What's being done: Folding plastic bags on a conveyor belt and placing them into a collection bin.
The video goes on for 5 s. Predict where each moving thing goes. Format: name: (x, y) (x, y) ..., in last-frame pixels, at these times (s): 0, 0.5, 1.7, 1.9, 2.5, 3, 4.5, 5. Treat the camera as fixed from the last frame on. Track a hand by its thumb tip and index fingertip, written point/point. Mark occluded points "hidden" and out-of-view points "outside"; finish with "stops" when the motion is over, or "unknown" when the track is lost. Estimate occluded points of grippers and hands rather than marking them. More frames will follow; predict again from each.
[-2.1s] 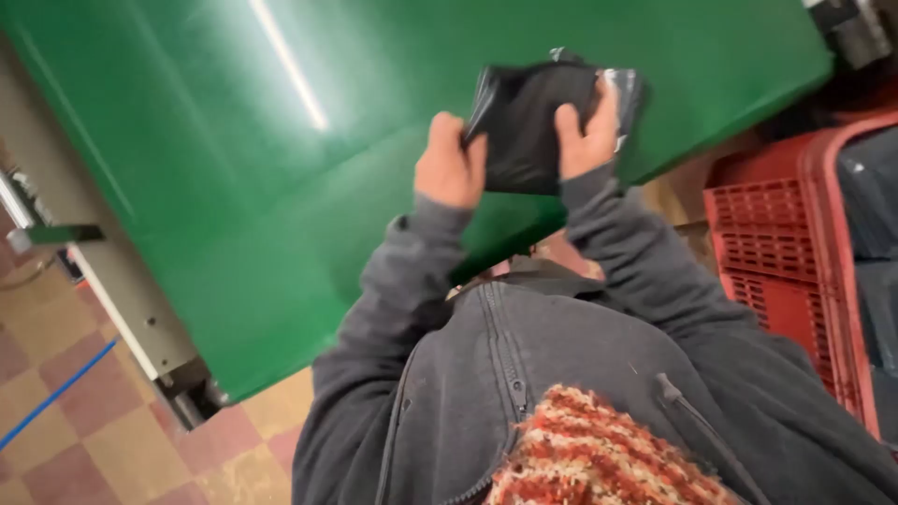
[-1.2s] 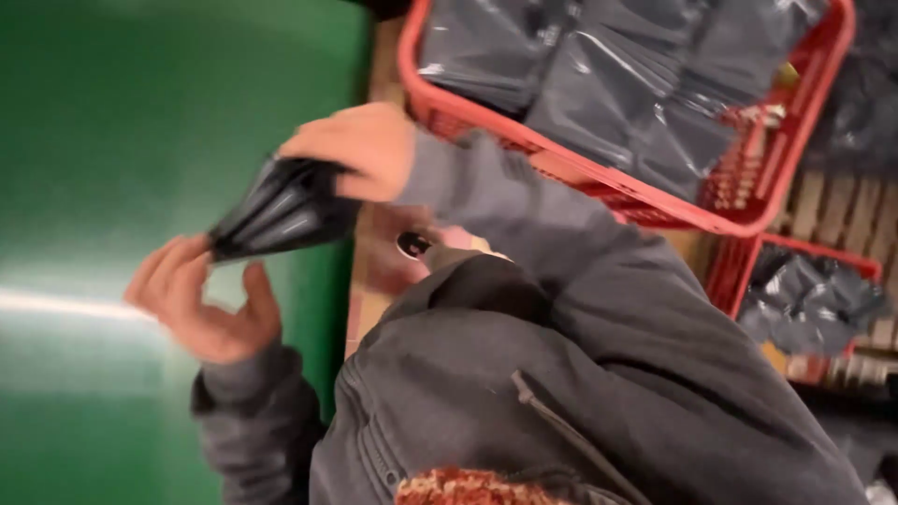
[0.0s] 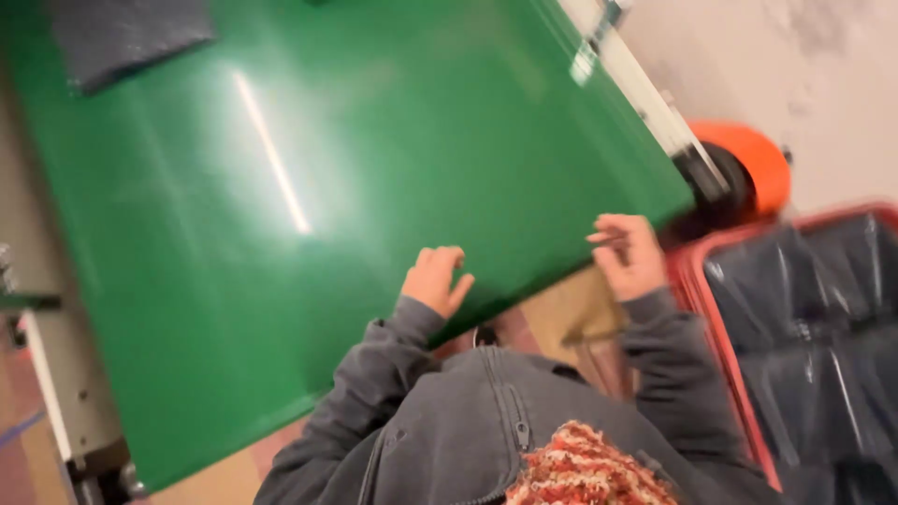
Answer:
black plastic bag: hidden (446, 22) (430, 156) (429, 140) (415, 144) (420, 169) (451, 201) (451, 201)
black plastic bag: (129, 31) (129, 31) (129, 31) (129, 31) (129, 31) (129, 31) outside outside
left hand: (469, 280)/(460, 258) (453, 285)/(450, 252) (331, 118)/(327, 114) (324, 81)/(315, 82) (357, 109)/(369, 119) (333, 175)/(310, 157) (303, 329)/(260, 274) (152, 334)/(135, 330)
right hand: (605, 247)/(611, 222) (560, 174)/(582, 155) (549, 65)/(502, 82) (483, 18)/(478, 48) (428, 66)/(430, 49) (482, 176)/(470, 165) (376, 250)/(369, 224) (170, 360)/(130, 312)

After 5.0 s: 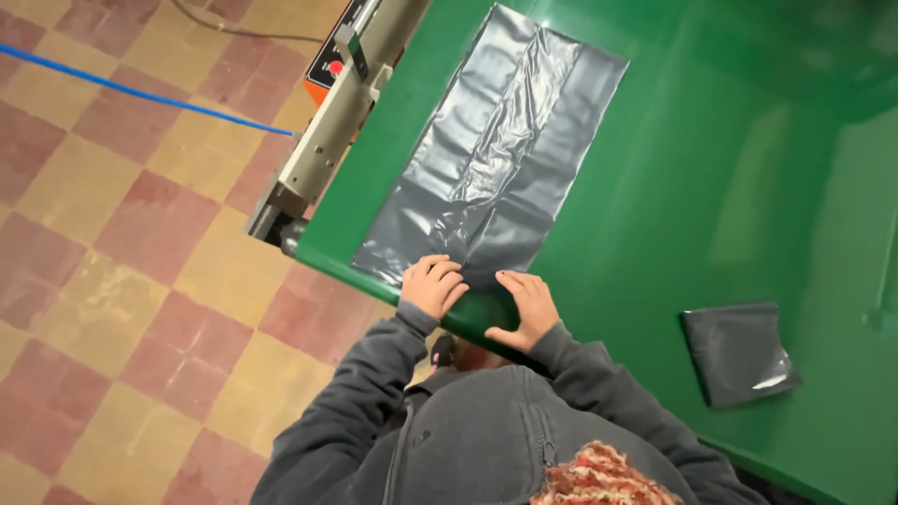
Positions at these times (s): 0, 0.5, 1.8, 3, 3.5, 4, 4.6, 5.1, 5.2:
black plastic bag: (738, 353) (738, 353) (738, 353) (738, 353) (756, 366) (757, 381) hidden hidden hidden
black plastic bag: (491, 154) (520, 193) (516, 138) (565, 213) (772, 364) (778, 387) outside outside outside
left hand: (465, 289)/(459, 278) (402, 292)/(407, 280) (436, 63)/(490, 93) (556, 186)/(533, 170) (752, 329)/(738, 311) (770, 358)/(757, 333) (846, 468)/(882, 460) (819, 464)/(843, 467) (813, 460)/(838, 460)
right hand: (489, 329)/(499, 275) (566, 335)/(565, 329) (580, 137)/(579, 125) (571, 238)/(565, 236) (817, 388)/(858, 392) (828, 410)/(871, 411) outside outside outside

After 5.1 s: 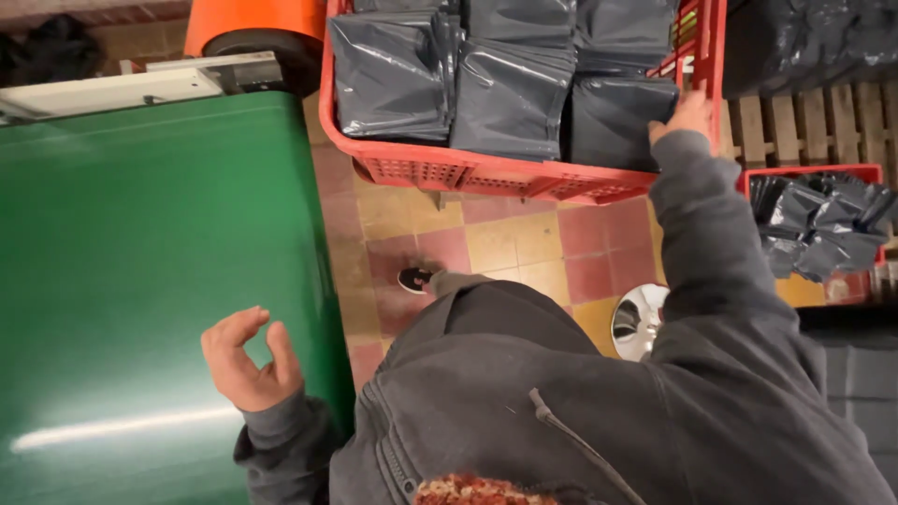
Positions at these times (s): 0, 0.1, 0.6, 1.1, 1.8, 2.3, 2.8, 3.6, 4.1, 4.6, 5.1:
black plastic bag: (620, 122) (611, 127) (657, 122) hidden hidden hidden hidden hidden hidden hidden hidden
black plastic bag: hidden hidden hidden outside (128, 274) (121, 364) (130, 222) (77, 238) (135, 270) (158, 245) (191, 211)
left hand: (271, 320)/(259, 314) (268, 324)/(253, 315) (265, 354)/(244, 354) (292, 348)/(251, 345) (328, 355)/(269, 344) (259, 486)/(246, 476) (0, 324)/(18, 316) (2, 323)/(50, 269) (116, 355)/(87, 350) (202, 300)/(218, 287) (155, 280)/(147, 283)
right hand: (653, 123)/(688, 92) (646, 129)/(668, 79) (656, 148)/(648, 87) unknown

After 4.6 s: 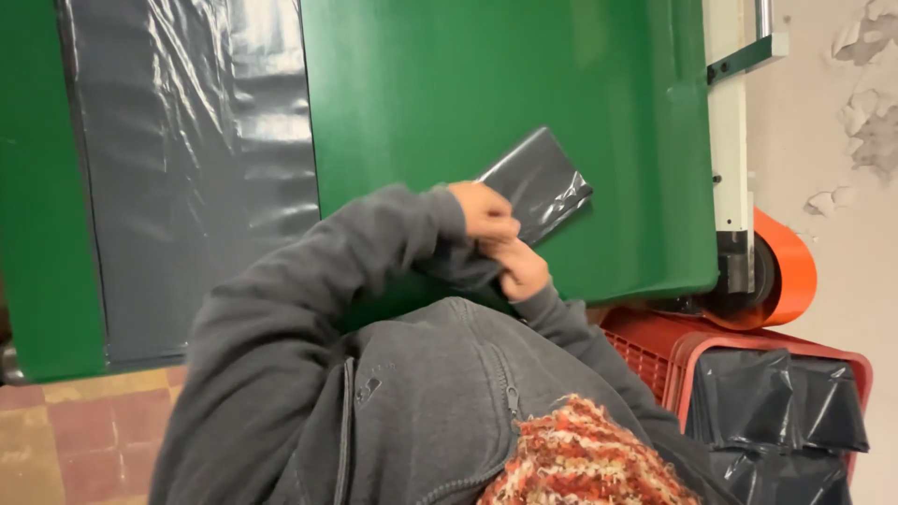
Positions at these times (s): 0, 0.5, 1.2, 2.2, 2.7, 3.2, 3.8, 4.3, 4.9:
black plastic bag: (530, 189) (528, 194) (475, 179) (475, 179) (475, 179) (475, 179) (475, 179) (475, 179) (512, 183)
black plastic bag: (196, 161) (196, 161) (72, 109) (254, 98) (219, 80) (185, 122) (279, 156) (345, 189) (508, 183)
left hand: (500, 230)/(492, 229) (488, 179)/(473, 167) (118, 297)/(65, 246) outside (149, 29)/(192, 50) (86, 152)/(35, 93) (212, 140)/(229, 160) (301, 167)/(289, 150) (498, 156)/(481, 138)
right hand: (497, 260)/(482, 242) (548, 230)/(550, 217) (167, 300)/(124, 248) (313, 28)/(322, 0) (270, 33)/(268, 16) (263, 165)/(242, 151) (280, 232)/(254, 218) (373, 210)/(386, 201) (539, 192)/(573, 181)

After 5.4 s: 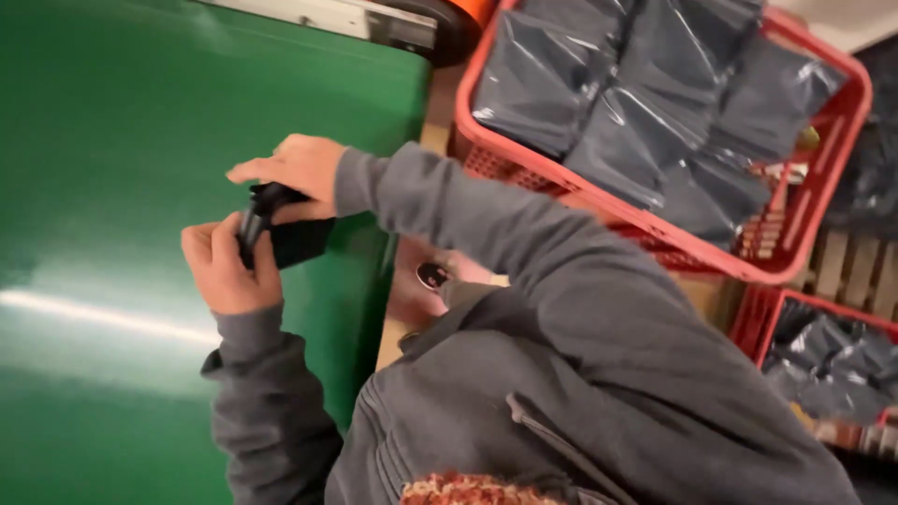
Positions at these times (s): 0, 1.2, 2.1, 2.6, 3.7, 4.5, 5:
black plastic bag: hidden hidden (93, 109) (203, 147) (143, 175) (126, 172) (151, 198)
left hand: (265, 236)/(239, 218) (360, 273)/(339, 261) (339, 306)/(323, 297) (353, 278)/(296, 244) outside/(3, 241) (43, 212)/(71, 199) (87, 288)/(95, 262)
right hand: (283, 221)/(239, 163) (688, 42)/(695, 0) (325, 99)/(313, 72) (345, 86)/(353, 34) (83, 52)/(41, 33) (53, 78)/(21, 55) (219, 138)/(200, 146)

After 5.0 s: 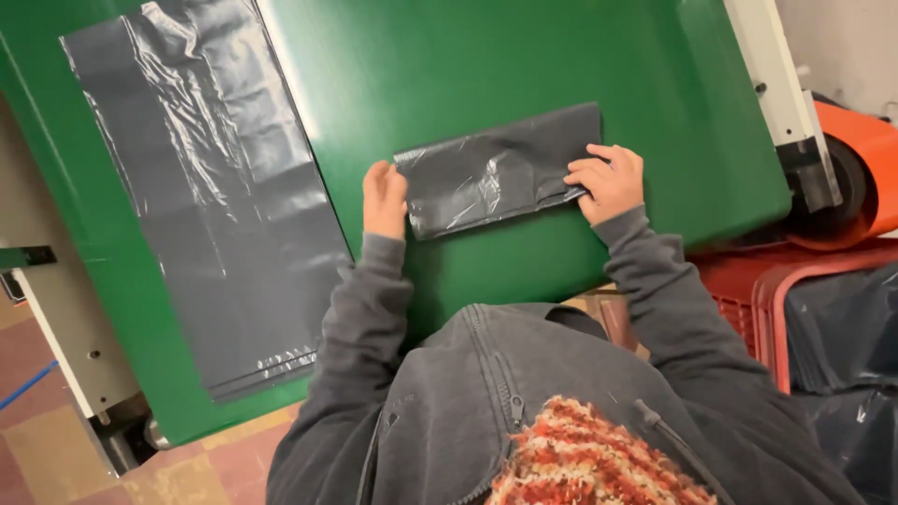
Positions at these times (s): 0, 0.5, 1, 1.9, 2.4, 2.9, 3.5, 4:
black plastic bag: (498, 171) (549, 186) (575, 184) (499, 219) stops
black plastic bag: (208, 189) (208, 189) (208, 189) (258, 208) (256, 219) (322, 198) (348, 191) (318, 221)
left hand: (397, 179)/(403, 160) (516, 252)/(516, 243) (538, 166)/(518, 169) (353, 352)/(306, 314) (304, 344)/(297, 331) (208, 260)/(197, 251) (224, 158)/(191, 145) (147, 239)/(196, 210)
right hand: (585, 187)/(573, 180) (526, 265)/(507, 242) (601, 198)/(588, 191) (341, 295)/(325, 270) (341, 314)/(309, 312) (397, 196)/(390, 175) (343, 117)/(343, 85) (339, 234)/(324, 232)

